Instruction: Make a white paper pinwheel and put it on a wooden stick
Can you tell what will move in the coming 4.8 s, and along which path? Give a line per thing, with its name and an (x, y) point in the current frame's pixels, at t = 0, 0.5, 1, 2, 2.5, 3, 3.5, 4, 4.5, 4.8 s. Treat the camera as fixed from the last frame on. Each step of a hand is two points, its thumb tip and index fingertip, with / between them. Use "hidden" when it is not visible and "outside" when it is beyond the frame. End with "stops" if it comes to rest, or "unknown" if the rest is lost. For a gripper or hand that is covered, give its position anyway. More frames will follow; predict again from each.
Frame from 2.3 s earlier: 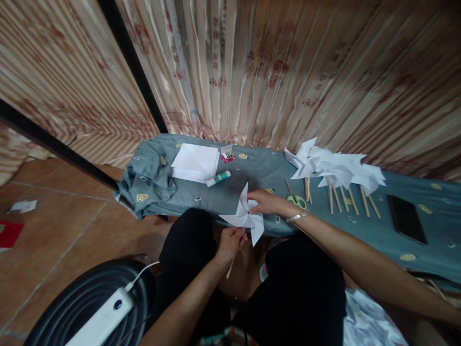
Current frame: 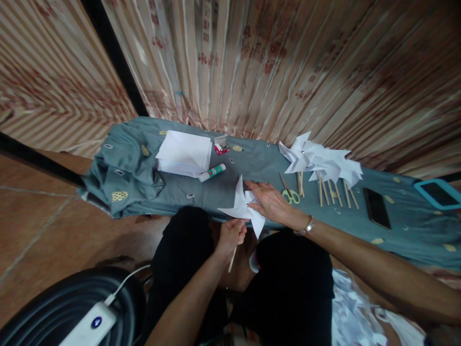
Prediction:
left hand: (248, 218)/(250, 221) (248, 218)/(250, 221) (248, 218)/(250, 221) (249, 219)/(246, 232) (250, 219)/(247, 232) (250, 219)/(247, 231) (250, 218)/(247, 230) (249, 216)/(246, 230) (249, 215)/(244, 228) (248, 216)/(242, 227)
right hand: (248, 203)/(245, 184) (251, 200)/(246, 185) (249, 186)/(244, 185) (222, 189)/(225, 174) stops

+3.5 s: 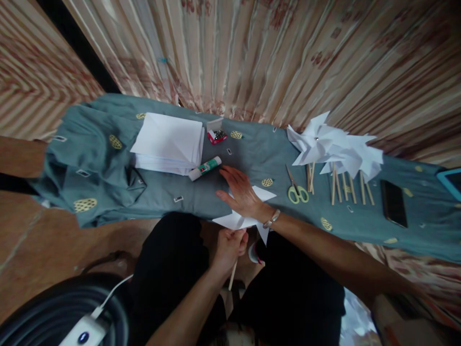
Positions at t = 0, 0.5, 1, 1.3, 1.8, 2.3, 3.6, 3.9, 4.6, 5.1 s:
white paper pinwheel on a wooden stick: (243, 220) (242, 218) (242, 219) (242, 219) (241, 219) (242, 220) (254, 173) (261, 152) (265, 139) (260, 144)
left hand: (250, 226)/(246, 239) (250, 224)/(246, 239) (249, 223)/(243, 237) (248, 224)/(241, 235) (249, 224)/(245, 239) (250, 226)/(247, 237) (260, 200)/(255, 198) (265, 178)/(260, 178) (258, 183)/(256, 177) (253, 182)/(249, 177)
right hand: (217, 193)/(218, 173) (216, 192)/(218, 172) (216, 194)/(218, 172) (215, 193)/(218, 172) (214, 193)/(218, 172) (218, 190)/(220, 169) (284, 193)/(271, 188) (248, 216)/(242, 216) (245, 195)/(242, 196) (288, 170)/(285, 166)

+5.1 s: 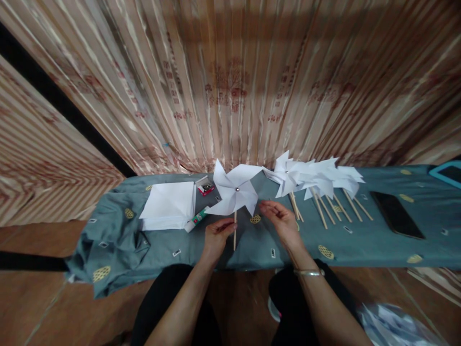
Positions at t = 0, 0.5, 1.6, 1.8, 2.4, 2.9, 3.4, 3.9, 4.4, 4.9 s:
white paper pinwheel on a wooden stick: (236, 192) (241, 193) (243, 195) (240, 194) (233, 191) (233, 191) (237, 186) (247, 192) (247, 192) (242, 190)
left hand: (237, 225)/(234, 220) (242, 226)/(239, 222) (242, 228)/(241, 224) (241, 226)/(238, 221) (237, 224)/(235, 220) (237, 224)/(235, 220) (240, 225)/(238, 221) (244, 232)/(240, 227) (243, 231)/(240, 227) (240, 229)/(238, 225)
right hand: (260, 210)/(261, 205) (252, 213)/(252, 206) (269, 201)/(271, 198) (268, 203)/(268, 202) (249, 216)/(249, 220) (238, 231)/(239, 237) (232, 239)/(234, 243) (282, 199)/(283, 195) (269, 206)/(268, 206) (262, 211)/(258, 216)

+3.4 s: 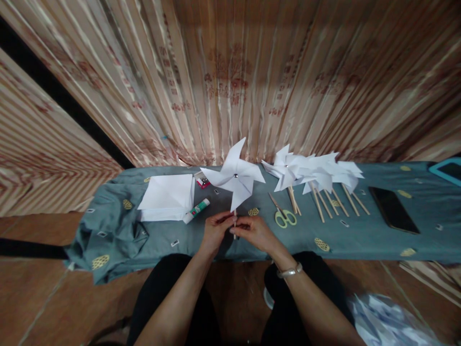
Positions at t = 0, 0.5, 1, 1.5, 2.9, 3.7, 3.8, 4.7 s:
white paper pinwheel on a wooden stick: (236, 179) (245, 184) (245, 185) (241, 183) (249, 186) stops
right hand: (229, 231)/(231, 235) (280, 192)/(281, 189) (267, 199)/(266, 198) (259, 203)/(256, 208) (285, 192)/(287, 187) (274, 202)/(276, 197) (271, 203)/(274, 197) (251, 215)/(253, 208)

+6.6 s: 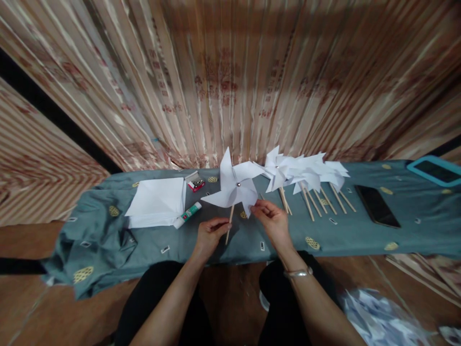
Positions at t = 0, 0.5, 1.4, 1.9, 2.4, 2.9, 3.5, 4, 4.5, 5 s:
white paper pinwheel on a wooden stick: (238, 187) (238, 188) (242, 191) (240, 189) (235, 188) (234, 186) (236, 187) (238, 190) (237, 188) (251, 188)
left hand: (232, 225)/(231, 222) (233, 225)/(232, 222) (234, 230)/(232, 225) (232, 227)/(231, 223) (231, 225)/(229, 221) (229, 224)/(228, 221) (231, 225)/(230, 222) (233, 227)/(232, 223) (233, 227)/(232, 223) (236, 234)/(237, 232)
right hand: (251, 208)/(252, 204) (243, 212)/(244, 206) (271, 195)/(272, 187) (265, 198)/(266, 192) (259, 202)/(257, 203) (249, 209)/(248, 213) (238, 215)/(237, 223) (233, 219)/(233, 228) (230, 222)/(229, 221) (247, 219)/(246, 223)

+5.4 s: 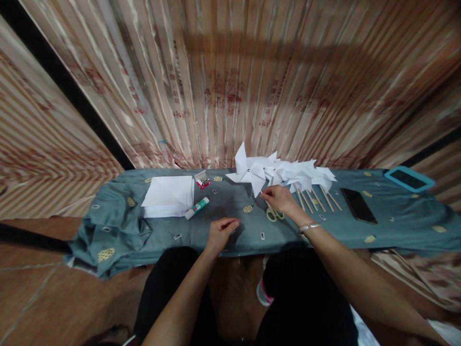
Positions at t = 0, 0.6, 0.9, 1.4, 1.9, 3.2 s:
right hand: (261, 195)/(262, 199) (263, 189)/(265, 189) (264, 189)/(267, 189) (268, 191)/(272, 194) (291, 217)/(289, 218) (344, 202)/(367, 206)

